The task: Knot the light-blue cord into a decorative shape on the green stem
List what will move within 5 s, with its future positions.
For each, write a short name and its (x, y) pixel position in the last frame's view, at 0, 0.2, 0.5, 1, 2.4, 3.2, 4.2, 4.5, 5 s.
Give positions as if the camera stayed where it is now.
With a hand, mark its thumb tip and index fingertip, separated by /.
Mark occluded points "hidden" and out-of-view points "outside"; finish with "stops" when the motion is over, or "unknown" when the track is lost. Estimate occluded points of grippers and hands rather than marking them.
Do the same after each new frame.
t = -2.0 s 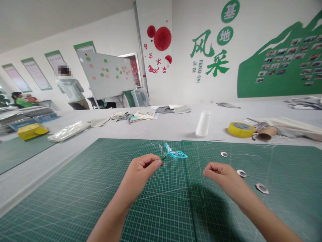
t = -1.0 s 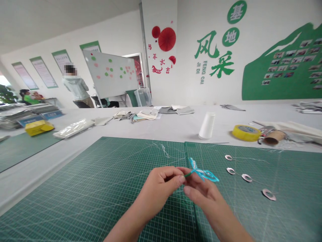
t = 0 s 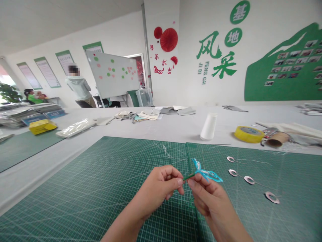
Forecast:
light-blue cord ornament on green stem: (200, 173) (202, 176) (210, 218) (194, 204) (208, 210) (198, 211) (191, 169) (207, 196) (213, 239)
left hand: (185, 181)/(184, 183) (183, 185)/(183, 188) (184, 213)/(184, 216) (170, 202)/(173, 212) (181, 207)/(182, 212) (173, 203)/(176, 216) (176, 178)/(176, 184) (181, 198)/(183, 203) (181, 227)/(188, 238)
right hand: (188, 177)/(190, 186) (188, 180)/(186, 185) (187, 185)/(190, 192) (189, 185)/(191, 197) (185, 189)/(188, 198) (188, 191)/(187, 201) (185, 190)/(185, 202) (185, 190)/(188, 201) (186, 200)/(190, 210)

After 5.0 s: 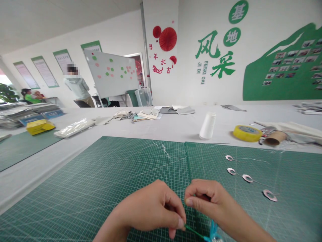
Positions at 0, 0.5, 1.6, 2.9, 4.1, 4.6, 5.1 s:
light-blue cord ornament on green stem: (210, 237) (189, 180) (210, 213) (192, 170) (192, 180) (192, 168) (206, 191)
left hand: (179, 225)/(186, 236) (173, 190)/(174, 201) (183, 210)/(183, 210) (175, 178)/(174, 181) (174, 193)/(176, 203) (178, 179)/(175, 181) (182, 195)/(179, 196)
right hand: (184, 198)/(188, 209) (188, 192)/(187, 200) (183, 188)/(185, 195) (184, 190)/(182, 198) (189, 191)/(187, 199) (186, 190)/(183, 198) (184, 190)/(187, 200)

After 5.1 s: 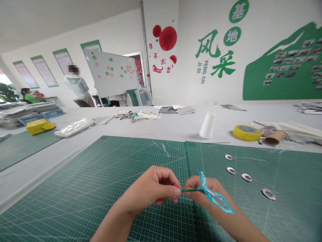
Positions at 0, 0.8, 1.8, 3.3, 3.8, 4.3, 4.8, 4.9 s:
light-blue cord ornament on green stem: (206, 190) (203, 215) (194, 170) (190, 172) (198, 174) (215, 232) (193, 208) (189, 201)
left hand: (182, 194)/(179, 195) (176, 205)/(178, 216) (176, 178)/(177, 186) (172, 178)/(174, 188) (178, 181)/(177, 188) (183, 218)/(185, 228) (175, 205)/(179, 219) (174, 198)/(176, 212)
right hand: (184, 189)/(187, 199) (188, 194)/(190, 204) (184, 190)/(184, 201) (187, 191)/(182, 198) (183, 187)/(181, 198) (183, 193)/(188, 200) (186, 191)/(186, 201) (187, 192)/(185, 201)

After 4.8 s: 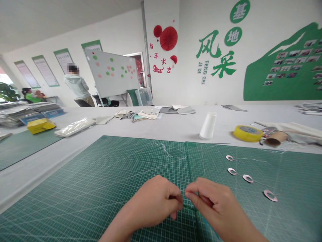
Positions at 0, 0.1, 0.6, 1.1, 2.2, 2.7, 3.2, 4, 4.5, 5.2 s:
light-blue cord ornament on green stem: (194, 209) (190, 202) (188, 164) (210, 196) (197, 196) (193, 168) (199, 169) (199, 169) (205, 175) (205, 174)
left hand: (176, 206)/(180, 220) (175, 199)/(177, 213) (172, 173)/(174, 183) (183, 197)/(184, 205) (174, 198)/(175, 210) (178, 175)/(180, 184) (183, 179)/(184, 188) (186, 179)/(186, 188) (188, 183)/(193, 194) (188, 183)/(190, 195)
right hand: (187, 191)/(187, 202) (188, 192)/(186, 201) (186, 194)/(181, 201) (185, 186)/(185, 197) (189, 193)/(185, 203) (189, 192)/(182, 198) (187, 191)/(182, 201) (190, 184)/(186, 179) (194, 178)/(194, 191) (194, 178)/(190, 180)

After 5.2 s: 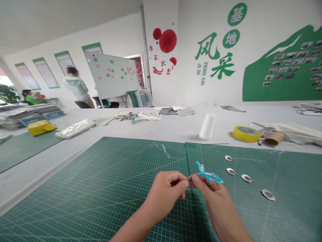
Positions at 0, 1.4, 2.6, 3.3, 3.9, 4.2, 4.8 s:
light-blue cord ornament on green stem: (203, 173) (191, 160) (189, 158) (193, 161) (197, 169) (212, 207) (198, 214)
left hand: (187, 182)/(188, 194) (181, 171)/(181, 181) (178, 169)/(179, 177) (181, 172)/(182, 181) (184, 180)/(182, 182) (184, 203)/(187, 206) (172, 203)/(176, 212)
right hand: (192, 177)/(188, 179) (190, 179)/(183, 172) (183, 190)/(180, 187) (203, 169)/(196, 160) (185, 179)/(189, 192) (190, 189)/(197, 199) (182, 196)/(186, 208)

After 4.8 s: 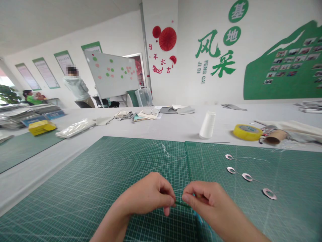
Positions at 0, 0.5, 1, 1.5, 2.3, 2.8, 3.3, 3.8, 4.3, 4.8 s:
light-blue cord ornament on green stem: (197, 214) (188, 168) (205, 198) (197, 183) (187, 165) (208, 224) (191, 206) (185, 164) (204, 191) (201, 228)
left hand: (171, 202)/(175, 211) (171, 176)/(173, 181) (176, 197)/(178, 203) (174, 227)/(180, 241) (169, 174)/(169, 182) (178, 210)/(178, 220) (169, 195)/(169, 207) (168, 171)/(167, 182) (177, 191)/(179, 200) (174, 212)/(176, 226)
right hand: (181, 195)/(185, 208) (183, 191)/(180, 202) (181, 191)/(184, 202) (181, 197)/(185, 213) (182, 194)/(179, 205) (182, 190)/(183, 200) (183, 193)/(183, 205) (184, 191)/(179, 198) (182, 189)/(181, 199) (183, 193)/(186, 206)

